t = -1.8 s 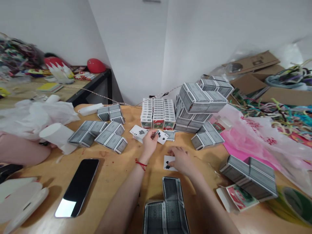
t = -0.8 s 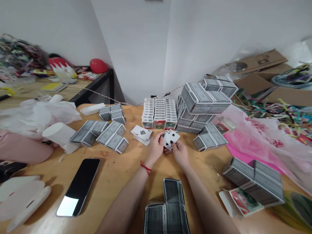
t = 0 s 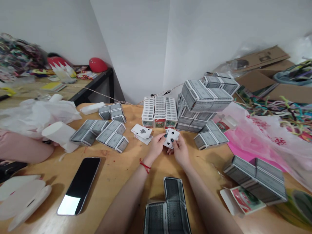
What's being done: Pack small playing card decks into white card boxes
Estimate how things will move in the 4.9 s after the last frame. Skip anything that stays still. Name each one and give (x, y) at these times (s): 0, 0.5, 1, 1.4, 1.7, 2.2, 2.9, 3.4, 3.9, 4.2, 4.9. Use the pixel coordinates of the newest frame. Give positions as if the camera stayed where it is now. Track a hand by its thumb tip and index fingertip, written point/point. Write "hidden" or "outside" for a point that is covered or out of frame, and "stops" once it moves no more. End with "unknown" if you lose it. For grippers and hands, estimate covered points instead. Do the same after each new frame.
black-suit playing card: (166, 136) (166, 136) (175, 135) (176, 135) (176, 135) (176, 135) (176, 136) (177, 136) (176, 136) (177, 137) hidden
left hand: (165, 137)/(168, 135) (165, 138)/(168, 137) (164, 136)/(165, 138) (164, 136)/(166, 137) (164, 136)/(167, 136) (167, 140)/(168, 134) (167, 141)/(168, 134) (167, 138)/(169, 138) (164, 138)/(165, 140) (166, 140)/(166, 144) (168, 142)/(167, 146)
right hand: (172, 140)/(174, 132) (171, 141)/(172, 135) (175, 139)/(174, 139) (175, 139)/(175, 139) (175, 139)/(175, 139) (176, 139)/(176, 139) (176, 139)/(175, 138) (176, 139)/(176, 139) (175, 139)/(174, 138) (176, 139)/(175, 139) (177, 140)/(177, 135)

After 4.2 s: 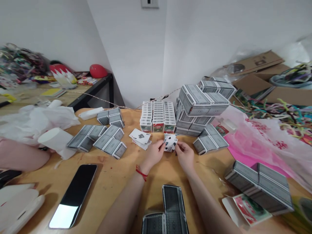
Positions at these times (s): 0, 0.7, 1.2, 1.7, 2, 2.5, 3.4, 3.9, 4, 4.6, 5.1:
left hand: (165, 145)/(165, 150) (167, 147)/(166, 151) (167, 147)/(166, 151) (168, 148)/(167, 152) (168, 149)/(167, 153) (168, 148)/(168, 152) (167, 147)/(166, 151) (169, 149)/(168, 154) (169, 148)/(168, 153) (163, 144)/(163, 148) (166, 146)/(165, 151)

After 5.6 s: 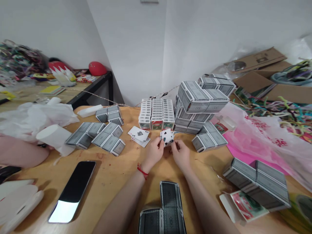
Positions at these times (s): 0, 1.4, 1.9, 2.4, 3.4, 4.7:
two of spades playing card: (167, 137) (166, 141) (163, 143) (161, 144) (167, 143) (168, 142)
left hand: (162, 142)/(162, 147) (164, 142)/(163, 146) (171, 146)/(170, 141) (167, 141)/(166, 139) (164, 142)/(167, 141) (165, 143)/(166, 143)
right hand: (173, 142)/(171, 145) (169, 144)/(169, 146) (166, 149)/(167, 152) (165, 147)/(165, 153) (174, 145)/(169, 141) (171, 144)/(170, 141)

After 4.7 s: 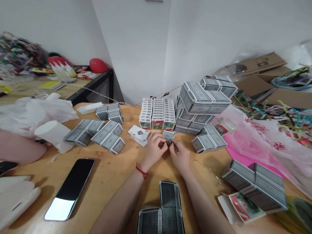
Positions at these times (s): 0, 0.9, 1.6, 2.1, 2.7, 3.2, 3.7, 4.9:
left hand: (165, 143)/(166, 143) (165, 142)/(164, 143) (165, 142)/(166, 143) (162, 142)/(166, 142) (156, 140)/(163, 137) (163, 141)/(163, 141) (160, 140)/(164, 140) (165, 144)/(167, 144)

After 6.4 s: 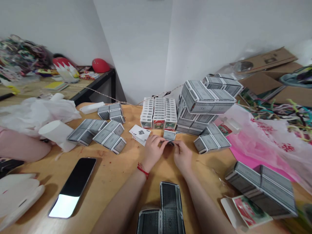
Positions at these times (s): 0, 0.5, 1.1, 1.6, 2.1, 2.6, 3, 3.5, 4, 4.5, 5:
left hand: (167, 142)/(166, 142) (159, 141)/(165, 138) (163, 142)/(165, 141) (162, 144)/(165, 142) (160, 143)/(164, 141) (160, 142)/(164, 135) (163, 141)/(162, 135) (162, 140)/(162, 135) (162, 141)/(163, 138) (168, 146)/(167, 134) (172, 153)/(168, 134)
right hand: (176, 145)/(172, 144) (176, 145)/(172, 143) (173, 145)/(171, 144) (173, 146)/(171, 143) (172, 145)/(170, 144) (176, 143)/(175, 142) (176, 141)/(176, 137) (176, 142)/(174, 135) (174, 142)/(175, 139) (178, 140)/(178, 137) (179, 140)/(179, 138)

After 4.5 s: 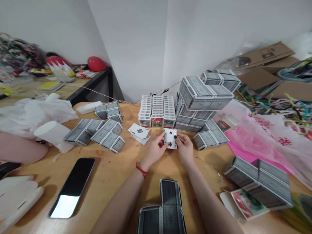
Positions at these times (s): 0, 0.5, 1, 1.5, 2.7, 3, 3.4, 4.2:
left hand: (167, 144)/(166, 131) (171, 150)/(167, 132) (170, 149)/(167, 132) (170, 149)/(167, 133) (170, 148)/(166, 133) (165, 140)/(163, 129) (165, 141)/(164, 130) (167, 148)/(164, 130)

